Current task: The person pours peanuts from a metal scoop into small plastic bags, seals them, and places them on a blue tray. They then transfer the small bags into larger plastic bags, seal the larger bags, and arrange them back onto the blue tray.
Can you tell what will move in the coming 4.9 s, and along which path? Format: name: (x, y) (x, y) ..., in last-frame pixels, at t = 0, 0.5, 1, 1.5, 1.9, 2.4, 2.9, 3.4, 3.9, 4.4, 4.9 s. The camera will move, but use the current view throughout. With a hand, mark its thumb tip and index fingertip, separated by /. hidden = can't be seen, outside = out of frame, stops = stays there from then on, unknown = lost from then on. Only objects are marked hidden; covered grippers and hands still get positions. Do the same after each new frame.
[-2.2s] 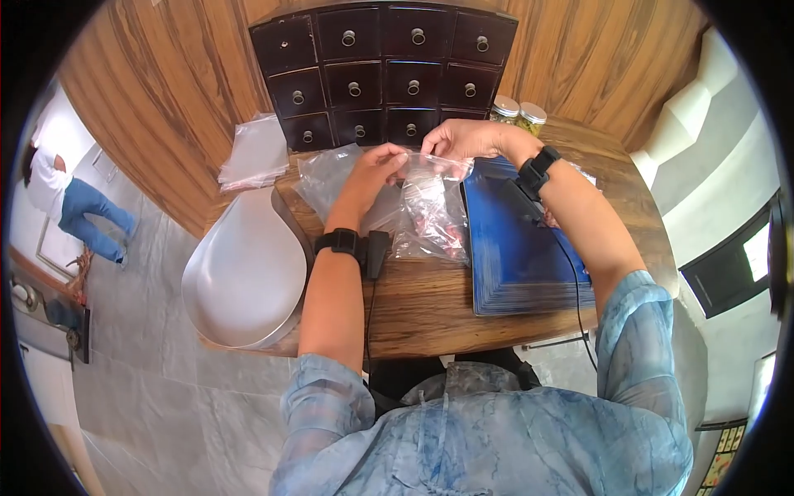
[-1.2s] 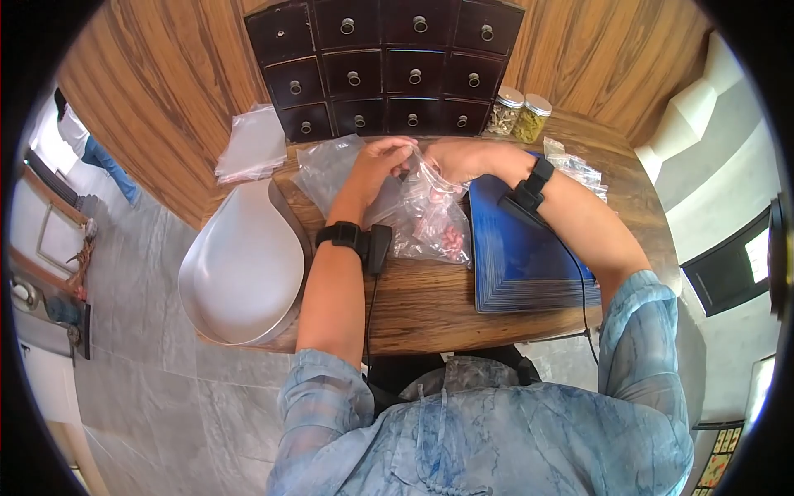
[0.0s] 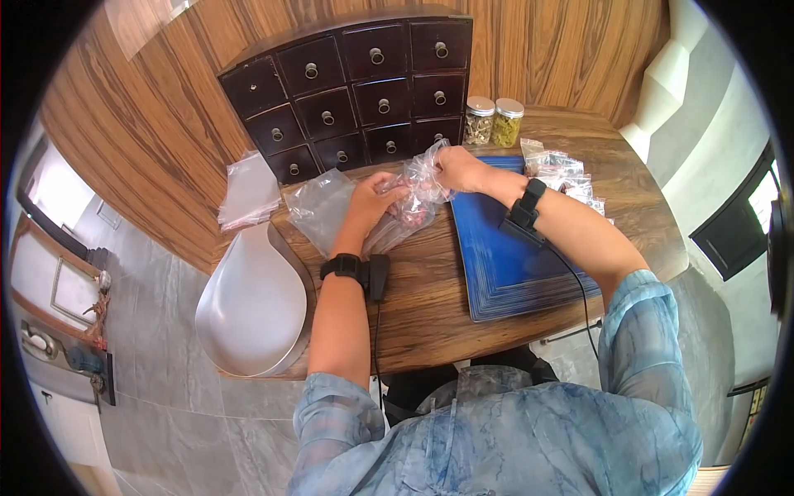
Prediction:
large clear zip bag: (417, 181) (419, 180) (417, 182) (419, 185) (419, 188) (426, 176) (430, 173) (427, 169) (425, 166) (420, 173) (414, 164)
bunch of small peanut bags: (422, 186) (423, 184) (420, 187) (421, 191) (421, 193) (427, 183) (440, 173) (482, 142) (514, 179) stops
small zip bag of peanuts: (411, 210) (409, 207) (408, 206) (410, 210) (408, 210) (409, 200) (409, 192) (402, 191) (400, 190) (402, 188) (491, 140)
left hand: (405, 190)/(402, 182) (409, 199)/(405, 175) (403, 188)/(401, 178) (406, 189)/(403, 179) (402, 184)/(400, 179) (399, 178)/(405, 175) (403, 178)/(407, 177) (379, 175)/(387, 170) (377, 174)/(388, 166) (382, 174)/(389, 166) (368, 172)/(374, 164)
right hand: (427, 183)/(434, 177) (431, 169)/(425, 175) (416, 179)/(421, 185) (415, 194)/(426, 186) (415, 192)/(426, 185) (425, 165)/(427, 172) (434, 155)/(437, 166) (476, 132)/(474, 142) (484, 146)/(485, 144) (424, 184)/(415, 180) (498, 131)/(500, 138)

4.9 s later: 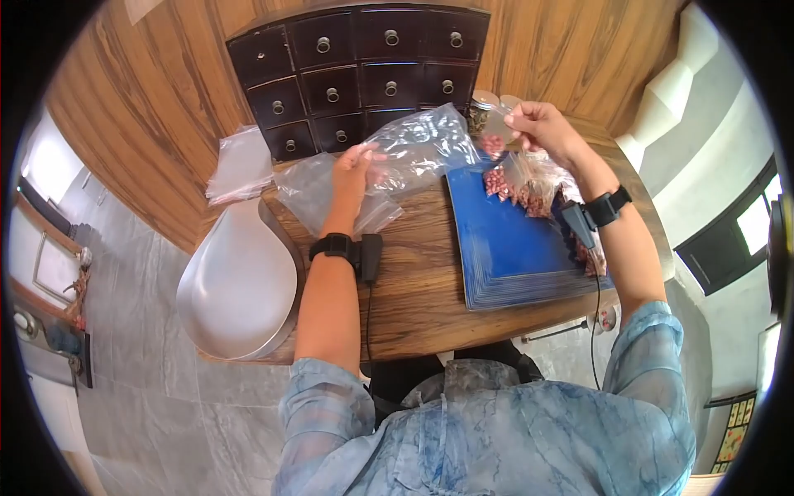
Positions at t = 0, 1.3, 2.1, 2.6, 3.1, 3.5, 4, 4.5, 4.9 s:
small zip bag of peanuts: (496, 131) (527, 213) stops
left hand: (369, 153)/(375, 145) (470, 197)/(457, 208) (463, 179)/(450, 195) (456, 180)/(453, 192) (465, 176)/(463, 189) (470, 183)/(465, 194) stops
right hand: (505, 122)/(506, 130) (589, 206)/(588, 206) (612, 163)/(613, 171) (523, 148)/(523, 159) (517, 161)/(515, 170) (513, 171)/(511, 177) (504, 183)/(504, 188) (507, 181)/(508, 187) (479, 161)/(480, 160)

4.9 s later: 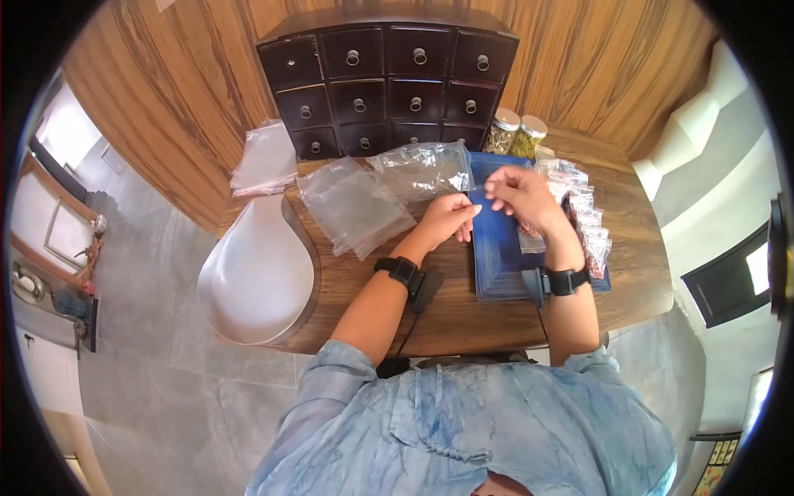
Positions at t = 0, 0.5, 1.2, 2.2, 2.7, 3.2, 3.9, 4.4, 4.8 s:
large clear zip bag: (422, 170) (434, 169) (430, 192) (422, 181) (419, 192) (423, 195) stops
small zip bag of peanuts: (530, 238) hidden hidden hidden (532, 231) (533, 217) (515, 183) (508, 199) (506, 219)
left hand: (480, 207)/(473, 217) (479, 208)/(477, 220) (395, 171)/(397, 182) (380, 169)/(385, 172) (375, 178)/(380, 184) stops
right hand: (490, 187)/(491, 186) (469, 178)/(465, 174) (478, 217)/(479, 219) (480, 184)/(473, 161) (537, 228)/(546, 222) (534, 210)/(535, 207) (523, 178)/(520, 166) (515, 185)/(509, 183) (511, 213)/(503, 189)

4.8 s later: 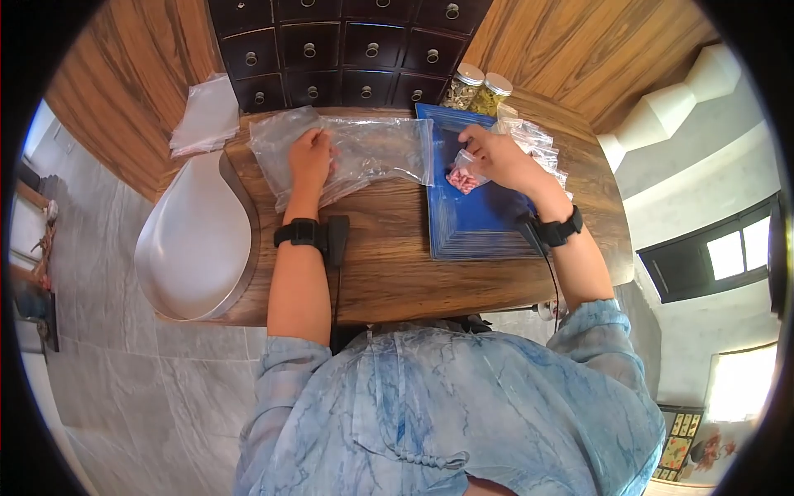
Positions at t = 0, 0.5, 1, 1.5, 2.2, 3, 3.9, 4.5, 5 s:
large clear zip bag: (375, 151) (374, 149) (364, 147) (352, 154) (346, 133) (360, 150) (401, 155) (398, 163) (389, 157)
small zip bag of peanuts: (466, 172) (467, 169) (464, 156) (449, 148) (410, 157) hidden (377, 151) (360, 170) (354, 167)
left hand: (326, 133)/(332, 139) (323, 132)/(328, 138) (415, 152)/(396, 140) (410, 179)/(386, 168) (375, 148)/(371, 154) (407, 156)/(401, 131) (335, 112)/(318, 99) (358, 145)/(370, 146) (340, 144)/(351, 144)
right hand: (472, 167)/(463, 142) (463, 178)/(459, 169) (465, 143)/(457, 146) (457, 135)/(445, 138) (411, 143)/(401, 148) (392, 154)/(391, 159) (391, 132)/(369, 130) (363, 165)/(352, 159) (393, 160)/(380, 153)

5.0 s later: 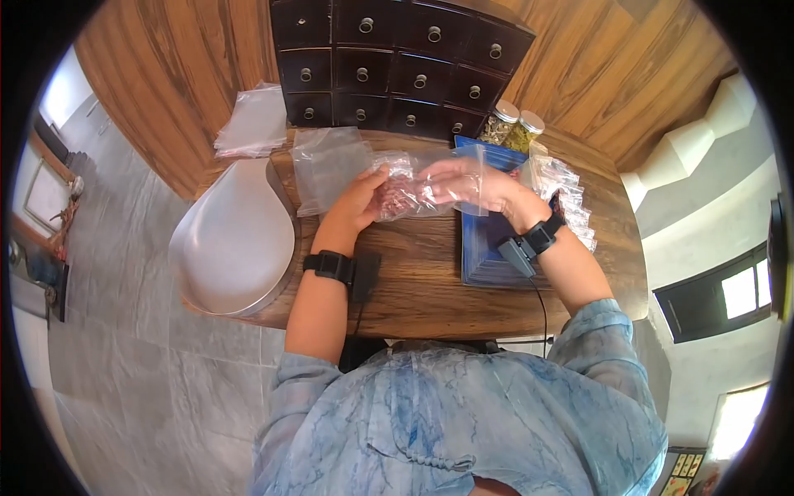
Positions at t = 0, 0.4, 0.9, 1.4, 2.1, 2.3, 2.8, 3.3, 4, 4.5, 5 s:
bunch of small peanut bags: (526, 176) (526, 176) (527, 180) (520, 181) (504, 201) (504, 199) (506, 210) (521, 187) (480, 189) (473, 177) (467, 180)
left hand: (385, 167)/(395, 169) (394, 170)/(402, 169) (394, 175)/(403, 171) (395, 174)/(400, 170) (390, 173)/(399, 169) (390, 171)/(398, 170) (392, 171)/(400, 171) (392, 170)/(400, 170) (394, 166)/(408, 169) (394, 164)/(410, 171) (394, 166)/(415, 175)
right hand: (435, 187)/(423, 180) (544, 170)/(542, 172) (531, 179)/(548, 176) (528, 179)/(538, 164) (509, 221)/(514, 221) (504, 213)/(509, 215) (517, 213)/(520, 212) (532, 186)/(531, 189) (489, 190)/(487, 194) (479, 176)/(472, 173) (476, 186)/(473, 176)

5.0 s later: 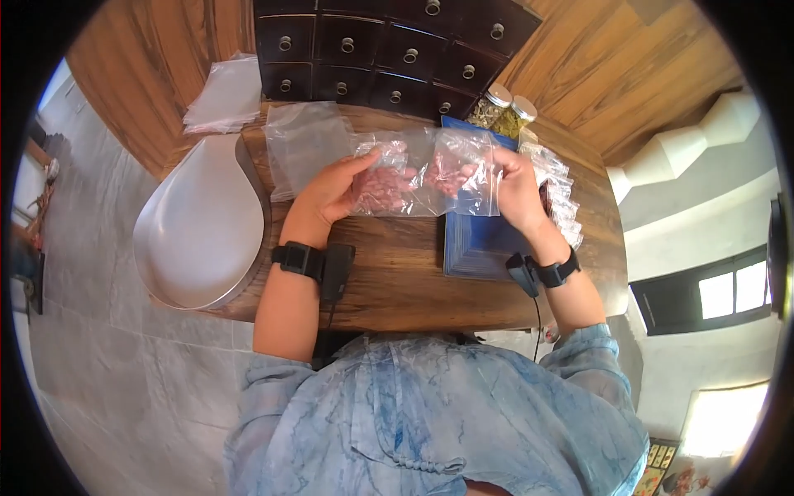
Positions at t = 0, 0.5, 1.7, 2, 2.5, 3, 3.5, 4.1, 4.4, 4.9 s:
bunch of small peanut bags: (457, 167) (450, 184) (442, 189) (441, 191) (441, 194) (441, 195) (505, 180) (487, 187) (474, 168) (460, 177)
right hand: (465, 174)/(462, 162) (464, 174)/(459, 168) (445, 172)/(450, 165) (442, 176)/(449, 166) (442, 183)/(448, 169) (442, 181)/(446, 168) (518, 171)/(513, 173) (495, 173)/(496, 179) (487, 158)/(489, 162) (473, 171)/(472, 168)

